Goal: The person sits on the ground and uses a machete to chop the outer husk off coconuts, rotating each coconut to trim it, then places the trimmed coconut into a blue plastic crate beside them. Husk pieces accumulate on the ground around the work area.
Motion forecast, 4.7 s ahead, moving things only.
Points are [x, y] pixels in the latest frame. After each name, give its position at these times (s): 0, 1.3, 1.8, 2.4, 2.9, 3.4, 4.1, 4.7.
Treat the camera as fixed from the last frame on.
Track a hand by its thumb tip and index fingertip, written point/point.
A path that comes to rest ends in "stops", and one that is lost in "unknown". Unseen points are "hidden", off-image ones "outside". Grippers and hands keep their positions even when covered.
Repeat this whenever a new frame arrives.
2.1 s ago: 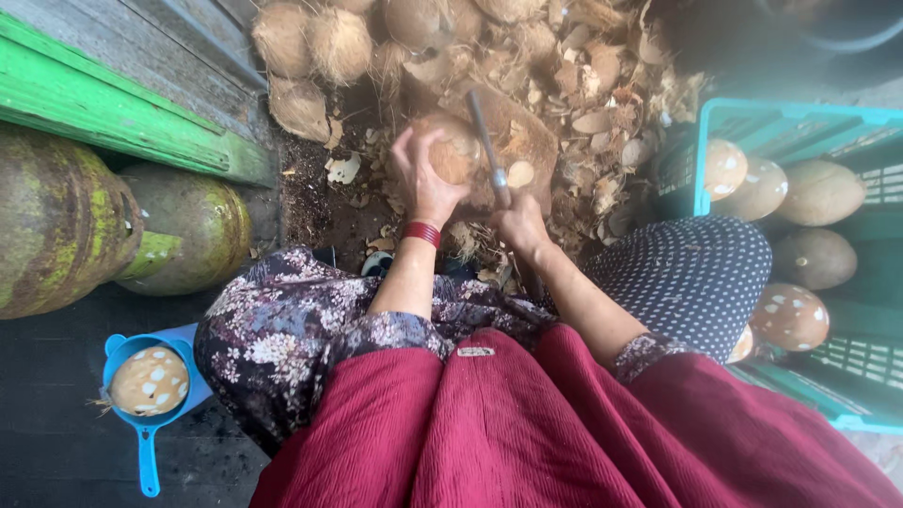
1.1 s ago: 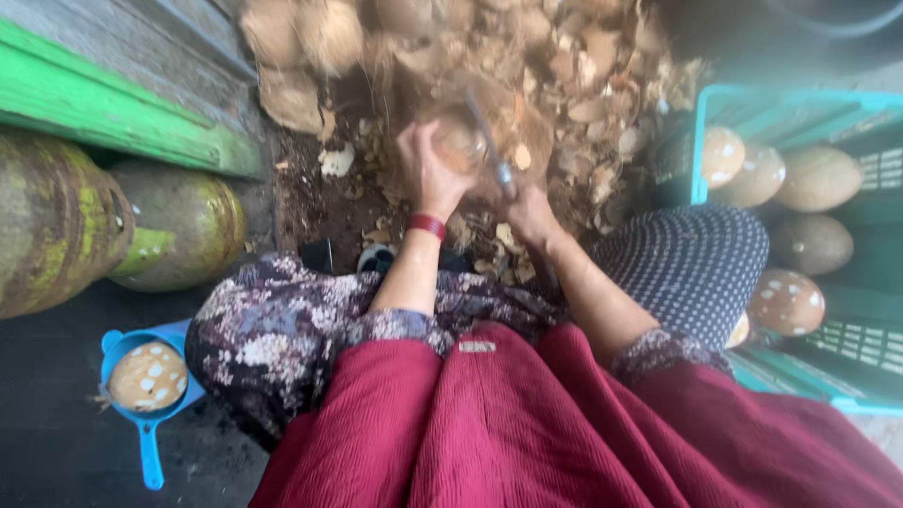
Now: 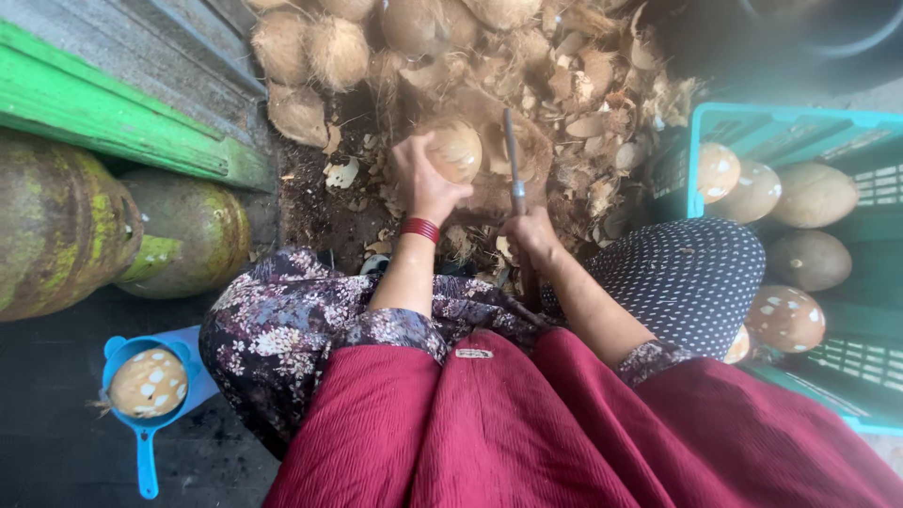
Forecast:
wooden-handled machete: [516, 183] [482, 175] [517, 182] [487, 183] [497, 173] [501, 165] [501, 187] [508, 153]
tan coconut with white patches: [450, 151] [448, 154] [449, 171] [447, 158] stops
left hand: [468, 185]/[426, 133] [464, 190]/[436, 124] [455, 192]/[436, 129] [468, 186]/[428, 127] [464, 191]/[436, 123] [461, 192]/[439, 122] [475, 187]/[452, 122] [471, 191]/[430, 129]
right hand: [505, 228]/[505, 227] [491, 229]/[491, 214] [507, 232]/[510, 229] [485, 220]/[479, 203] [487, 217]/[484, 199] [495, 215]/[498, 203] [493, 221]/[493, 206] [497, 210]/[505, 197]

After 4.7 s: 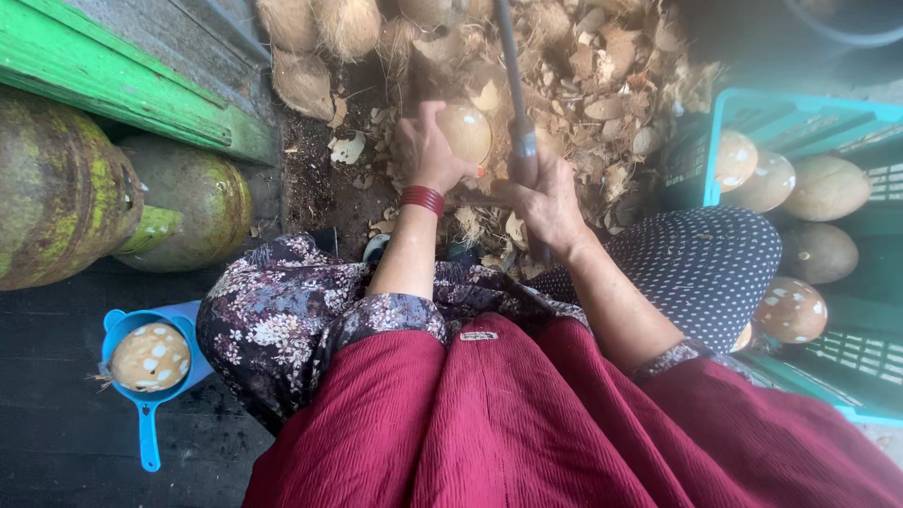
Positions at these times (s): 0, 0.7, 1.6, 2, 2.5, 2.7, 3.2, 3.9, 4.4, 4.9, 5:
wooden-handled machete: [522, 134] [499, 155] [521, 175] [553, 134] [546, 117] [501, 181] [516, 168] [500, 169] [512, 173] [512, 158] [517, 154]
left hand: [479, 172]/[440, 107] [479, 174]/[440, 117] [471, 173]/[470, 117] [482, 170]/[458, 110] [470, 170]/[446, 112] [471, 165]/[438, 110] [480, 161]/[435, 104] [483, 167]/[437, 100] [480, 171]/[437, 106] [483, 175]/[450, 96] [482, 172]/[459, 91]
right hand: [507, 193]/[516, 180] [495, 208]/[501, 185] [496, 209]/[499, 209] [517, 177]/[523, 176] [517, 174]/[523, 174] [493, 213]/[492, 206] [507, 217]/[513, 206] [496, 217]/[501, 210] [502, 218]/[502, 215] [508, 213]/[512, 202] [510, 204]/[513, 194]

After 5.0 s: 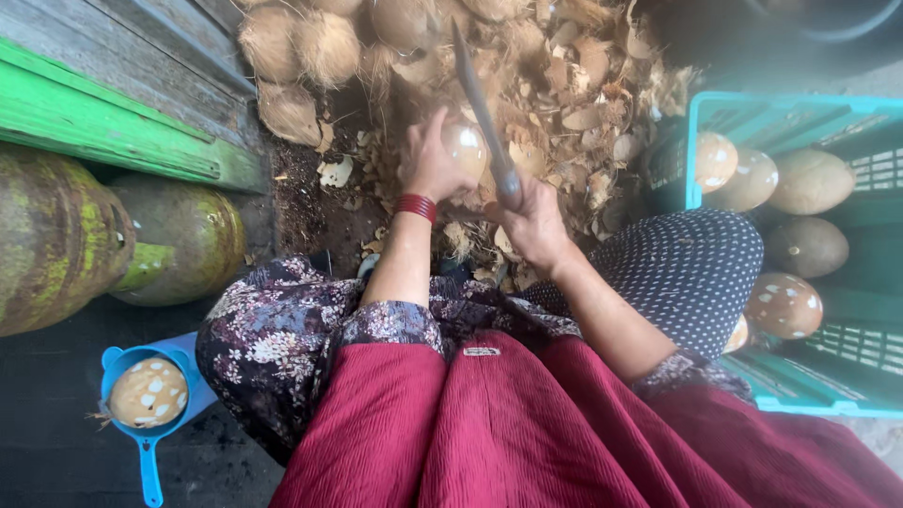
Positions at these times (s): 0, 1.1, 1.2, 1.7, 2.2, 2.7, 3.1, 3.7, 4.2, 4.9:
wooden-handled machete: [502, 167] [495, 180] [495, 178] [502, 179] [489, 168] [502, 182] [512, 155] [491, 192] [506, 186] [505, 185]
tan coconut with white patches: [456, 151] [451, 154] [450, 153] [453, 148] [438, 151] [451, 149] [448, 151] [425, 142] [445, 155] [454, 153]
left hand: [471, 185]/[442, 108] [470, 193]/[444, 117] [469, 193]/[441, 118] [463, 187]/[444, 112] [465, 177]/[429, 117] [471, 180]/[446, 118] [473, 178]/[436, 122] [445, 163]/[408, 108] [466, 173]/[433, 120] [472, 180]/[445, 117]
right hand: [499, 215]/[502, 205] [493, 228]/[500, 225] [493, 227]/[501, 223] [495, 228]/[495, 221] [496, 220]/[497, 213] [491, 227]/[490, 222] [491, 197]/[492, 199] [494, 233]/[493, 225] [502, 219]/[497, 198] [498, 229]/[500, 222]

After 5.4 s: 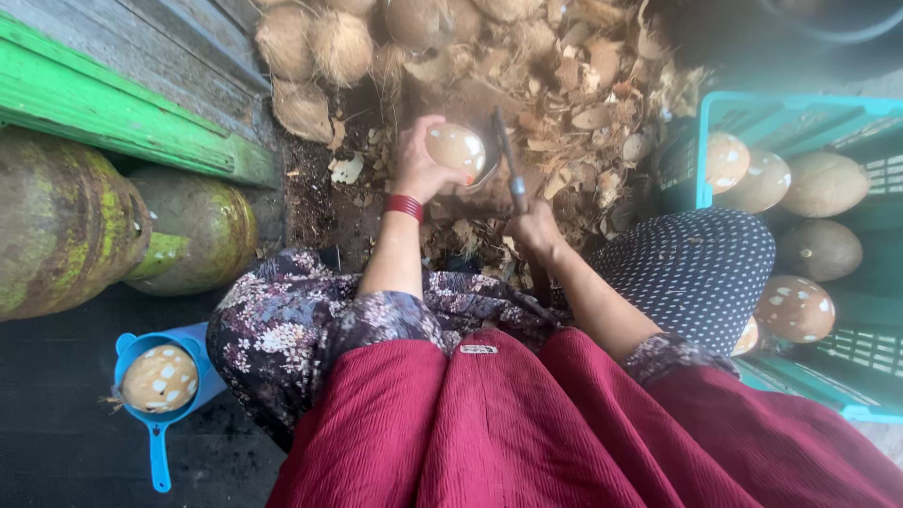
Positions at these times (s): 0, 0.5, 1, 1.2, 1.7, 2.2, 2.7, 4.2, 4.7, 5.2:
wooden-handled machete: [515, 181] [509, 183] [506, 175] [515, 169] [518, 171] [503, 183] [506, 163] [502, 180] [520, 162] [504, 181]
left hand: [469, 182]/[441, 120] [473, 179]/[441, 113] [472, 179]/[438, 112] [471, 183]/[444, 114] [469, 182]/[444, 112] [460, 157]/[413, 118] [477, 173]/[447, 115] [475, 169]/[438, 125] [475, 179]/[441, 127] [466, 173]/[429, 122]
right hand: [512, 222]/[510, 214] [504, 208]/[503, 196] [496, 210]/[494, 183] [508, 221]/[513, 211] [508, 220]/[512, 217] [502, 234]/[505, 221] [499, 218]/[500, 199] [495, 221]/[496, 213] [494, 213]/[497, 201] [503, 231]/[507, 222]

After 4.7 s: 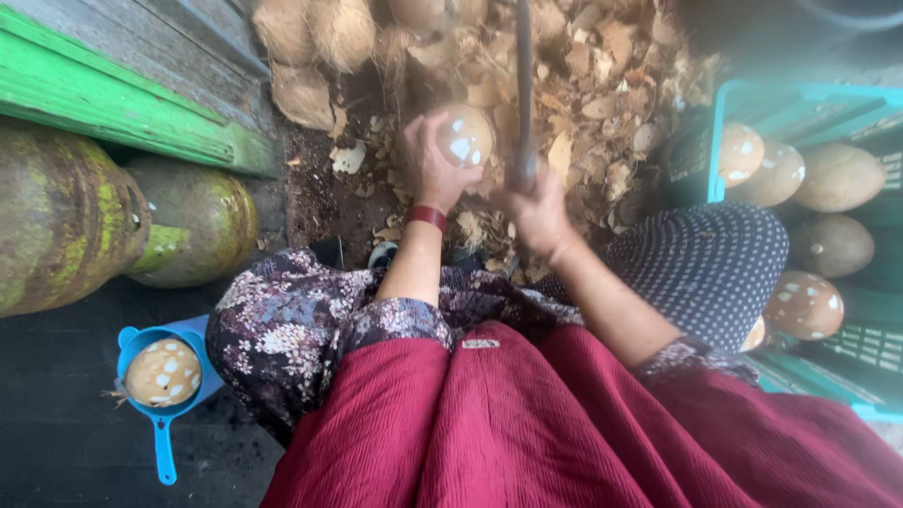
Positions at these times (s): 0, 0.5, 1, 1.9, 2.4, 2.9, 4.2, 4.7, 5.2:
wooden-handled machete: [526, 152] [509, 172] [513, 171] [507, 164] [512, 160] [532, 159] [512, 150] [523, 157] [509, 178]
tan coconut with white patches: [460, 137] [447, 133] [451, 142] [459, 139] [456, 140] [437, 112] [464, 138] [469, 141] [459, 145]
left hand: [480, 169]/[445, 115] [470, 163]/[433, 109] [469, 178]/[450, 110] [478, 167]/[444, 111] [477, 171]/[446, 110] [416, 115]/[414, 99] [482, 173]/[461, 103] [482, 182]/[470, 109] [466, 182]/[472, 118]
right hand: [499, 204]/[502, 192] [507, 222]/[511, 212] [506, 219]/[508, 211] [501, 217]/[509, 207] [505, 213]/[510, 208] [511, 204]/[523, 202] [502, 206]/[510, 196] [511, 207]/[517, 198] [494, 223]/[500, 220]

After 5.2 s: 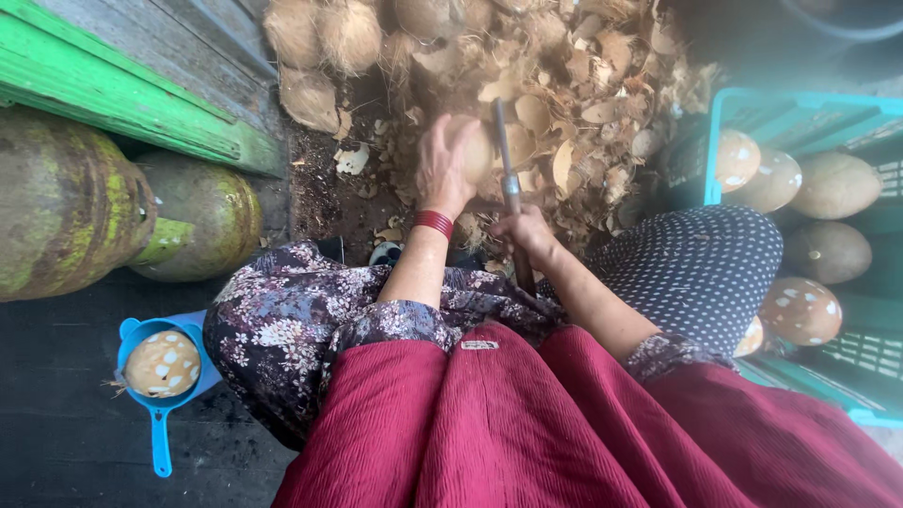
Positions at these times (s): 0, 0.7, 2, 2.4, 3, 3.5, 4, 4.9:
wooden-handled machete: [509, 182] [499, 183] [528, 149] [528, 149] [551, 135] [561, 150] [542, 191] [495, 186]
tan coconut with white patches: [461, 150] [445, 152] [840, 189] [796, 237] stops
brown coconut with white string: [440, 10] [440, 10] [440, 10] [440, 10] [440, 10] [440, 10] outside [374, 96]
left hand: [468, 186]/[474, 123] [465, 187]/[439, 130] [532, 165]/[513, 110] [450, 161]/[423, 141] [421, 194]/[396, 183] [396, 119]/[359, 96] [455, 68]/outside [326, 123]/[351, 106]
right hand: [494, 227]/[500, 224] [501, 218]/[499, 211] outside/[891, 136] [785, 112]/[765, 102] [551, 193]/[553, 182] [555, 225]/[564, 219] [557, 261]/[575, 243] [512, 233]/[518, 231]

